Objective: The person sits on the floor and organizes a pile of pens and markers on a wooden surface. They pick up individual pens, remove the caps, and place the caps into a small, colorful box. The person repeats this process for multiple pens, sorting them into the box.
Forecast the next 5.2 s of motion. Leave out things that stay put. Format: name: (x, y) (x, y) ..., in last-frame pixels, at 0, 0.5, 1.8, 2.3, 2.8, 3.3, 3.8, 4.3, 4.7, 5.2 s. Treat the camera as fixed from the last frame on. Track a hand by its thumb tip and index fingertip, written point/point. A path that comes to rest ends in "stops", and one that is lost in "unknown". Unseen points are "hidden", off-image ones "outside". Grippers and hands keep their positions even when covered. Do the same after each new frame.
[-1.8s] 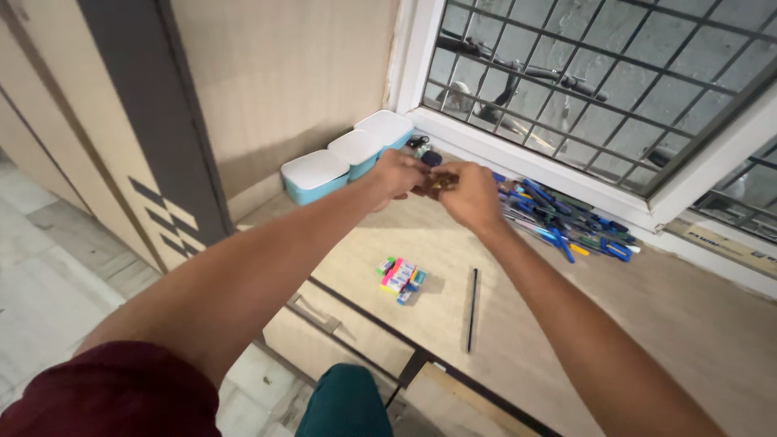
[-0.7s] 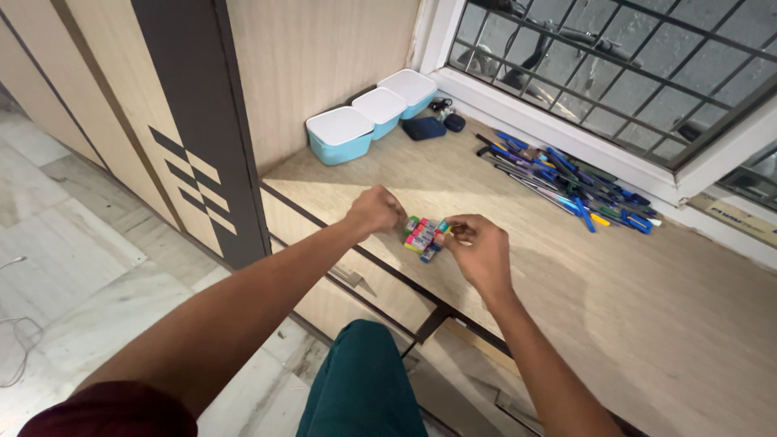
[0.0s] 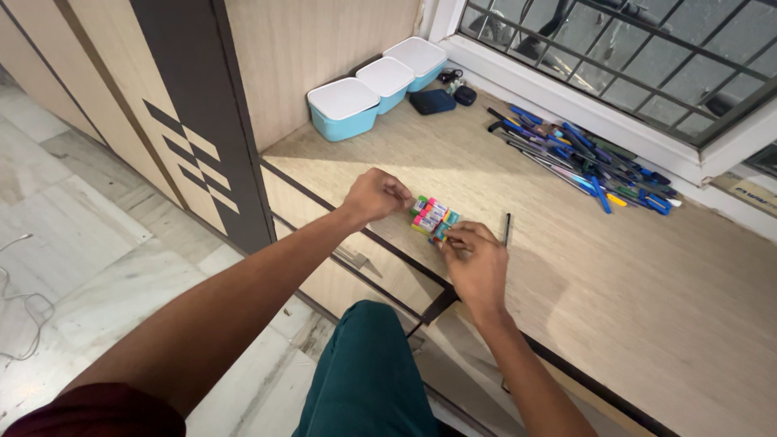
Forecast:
pink and light blue pen: (580, 182) (580, 182) (580, 182) (580, 182) (572, 172) (572, 163) (566, 168) (559, 168) (556, 175) (554, 178)
pile of pens: (583, 160) (583, 160) (583, 160) (583, 160) (583, 160) (594, 143) (588, 151) stops
left hand: (411, 205)/(406, 199) (410, 203)/(407, 198) (493, 155)/(496, 154) (505, 124)/(503, 128) (552, 156)/(542, 156) (552, 132)/(569, 112) (563, 132)/(556, 127) (554, 135)/(558, 126) (547, 138)/(558, 119) (546, 139)/(556, 124)
right hand: (442, 245)/(445, 229) (442, 243)/(443, 231) (569, 173)/(571, 174) (642, 148)/(646, 155) (583, 183)/(586, 177) (591, 168)/(591, 165) (568, 171)/(586, 149) stops

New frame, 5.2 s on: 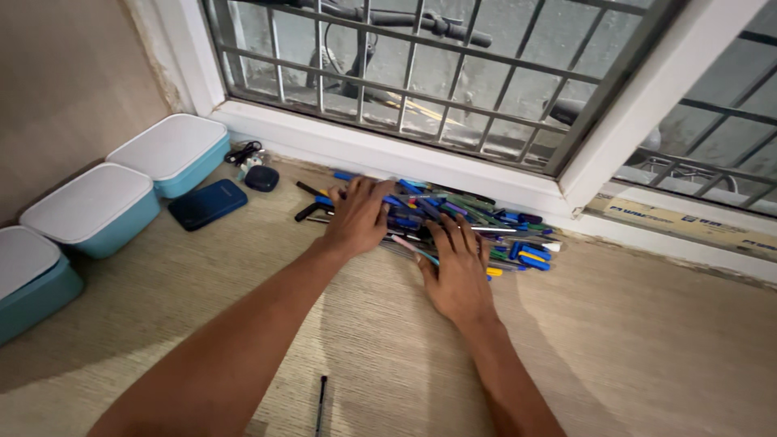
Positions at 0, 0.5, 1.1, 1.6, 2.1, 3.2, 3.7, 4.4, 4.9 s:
orange and white eraser: hidden hidden (375, 188) hidden hidden (322, 142) (168, 138) (157, 194) (312, 196)
short blue pen: hidden hidden hidden hidden (412, 145) (303, 251) (303, 251) (291, 249) hidden
pink and light blue pen: (415, 250) (452, 264) stops
pile of pens: (430, 223) (429, 227) (428, 227) (441, 232) (459, 235) (437, 236) stops
left hand: (382, 211)/(390, 188) (381, 215)/(387, 187) (366, 209)/(379, 174) (358, 188)/(367, 165) (408, 158)/(408, 124) (326, 138)/(323, 133) (186, 146)/(177, 136) (179, 197)/(170, 193) (314, 203)/(313, 199)
right hand: (418, 257)/(434, 221) (418, 252)/(430, 222) (416, 264)/(418, 242) (412, 273)/(392, 255) (418, 273)/(397, 249) (388, 276)/(339, 263) (197, 335)/(144, 322) (330, 255)/(321, 248) (476, 202)/(472, 192)

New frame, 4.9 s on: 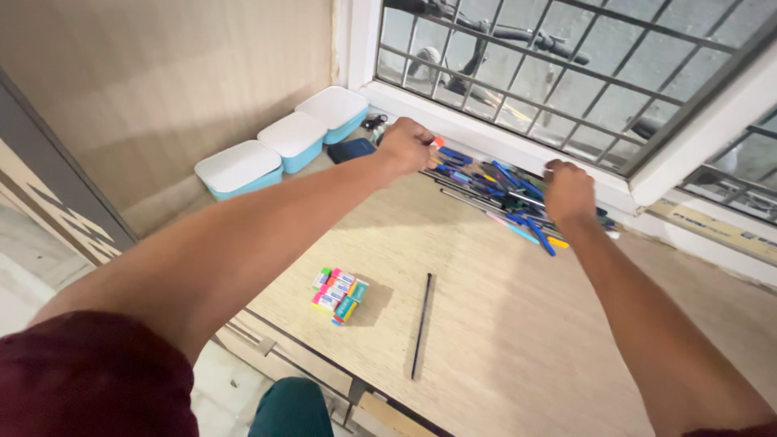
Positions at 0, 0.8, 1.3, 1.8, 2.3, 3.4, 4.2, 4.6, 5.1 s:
orange and white eraser: (435, 144) (406, 153) (358, 230) (347, 279) (334, 279) stops
left hand: (436, 149)/(433, 148) (404, 156)/(398, 161) (334, 240)/(340, 237) (307, 270)/(310, 258) (305, 274)/(310, 253) (300, 258)/(307, 248) (429, 205)/(428, 202) (482, 225)/(485, 222) (508, 223)/(495, 222)
right hand: (551, 173)/(549, 167) (403, 173)/(407, 153) (348, 250)/(354, 215) (336, 298)/(348, 270) (327, 291)/(342, 269) (369, 282)/(355, 260) (528, 278)/(523, 271) (533, 264)/(531, 251) (531, 258)/(539, 244)

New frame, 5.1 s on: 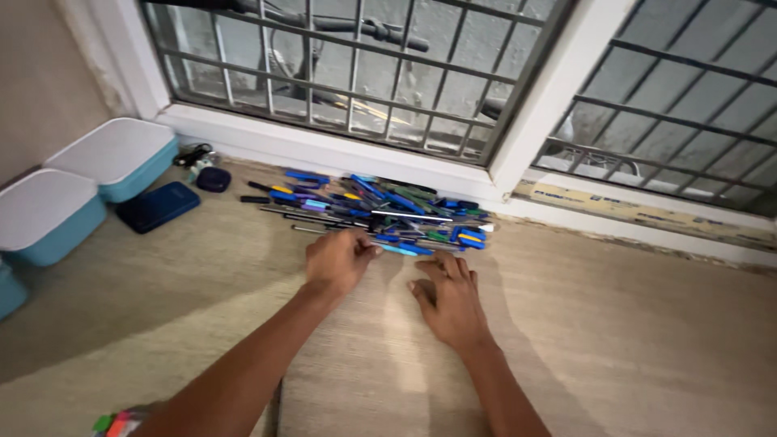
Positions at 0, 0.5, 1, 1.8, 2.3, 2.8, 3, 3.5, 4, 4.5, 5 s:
yellow and white eraser: hidden hidden hidden hidden hidden hidden hidden (431, 187) (353, 185) (193, 295) (140, 434)
left hand: (381, 249)/(367, 251) (399, 218)/(389, 195) (382, 202)/(378, 183) (375, 202)/(366, 187) (378, 202)/(373, 190) (376, 200)/(371, 188) (376, 199)/(372, 188) (379, 202)/(378, 194) (340, 177)/(344, 174) (151, 306)/(160, 284) outside/(72, 412)
right hand: (413, 288)/(419, 267) (422, 223)/(435, 196) (407, 206)/(408, 197) (435, 204)/(434, 200) (432, 201)/(437, 203) (431, 199)/(434, 201) (433, 196)/(435, 195) (436, 191)/(437, 184) (362, 204)/(349, 181) (177, 324)/(162, 304) outside

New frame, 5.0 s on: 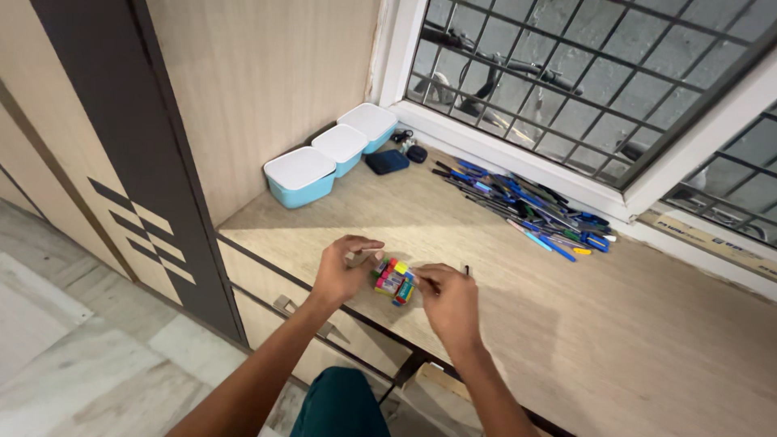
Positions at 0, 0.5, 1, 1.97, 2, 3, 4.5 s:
left hand: (380, 258)/(381, 245) (388, 270)/(386, 253) (381, 265)/(383, 249) (541, 253)/(541, 252) (545, 256)/(546, 255) (543, 248)/(545, 247) (540, 209)/(531, 199)
right hand: (417, 279)/(416, 270) (413, 288)/(409, 280) (438, 282)/(437, 277) (542, 271)/(543, 263) (548, 272)/(548, 265) (563, 266)/(568, 251) (562, 210)/(562, 205)

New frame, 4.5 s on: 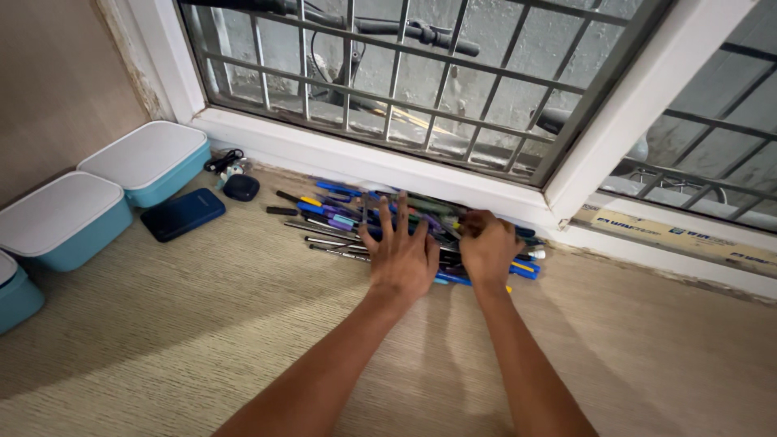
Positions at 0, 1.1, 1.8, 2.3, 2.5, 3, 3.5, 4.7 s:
blue and yellow eraser: hidden (462, 228) (487, 203) (460, 272) (447, 307) (417, 366) (175, 421) outside
left hand: (432, 240)/(422, 222) (433, 244)/(427, 228) (416, 240)/(427, 211) (422, 281)/(441, 250) (426, 315)/(443, 294) (407, 370)/(424, 345) (176, 422)/(209, 370) outside
right hand: (469, 229)/(468, 220) (456, 229)/(470, 200) (497, 233)/(494, 202) (461, 292)/(454, 270) (458, 326)/(460, 299) (419, 397)/(433, 359) outside/(152, 423) outside

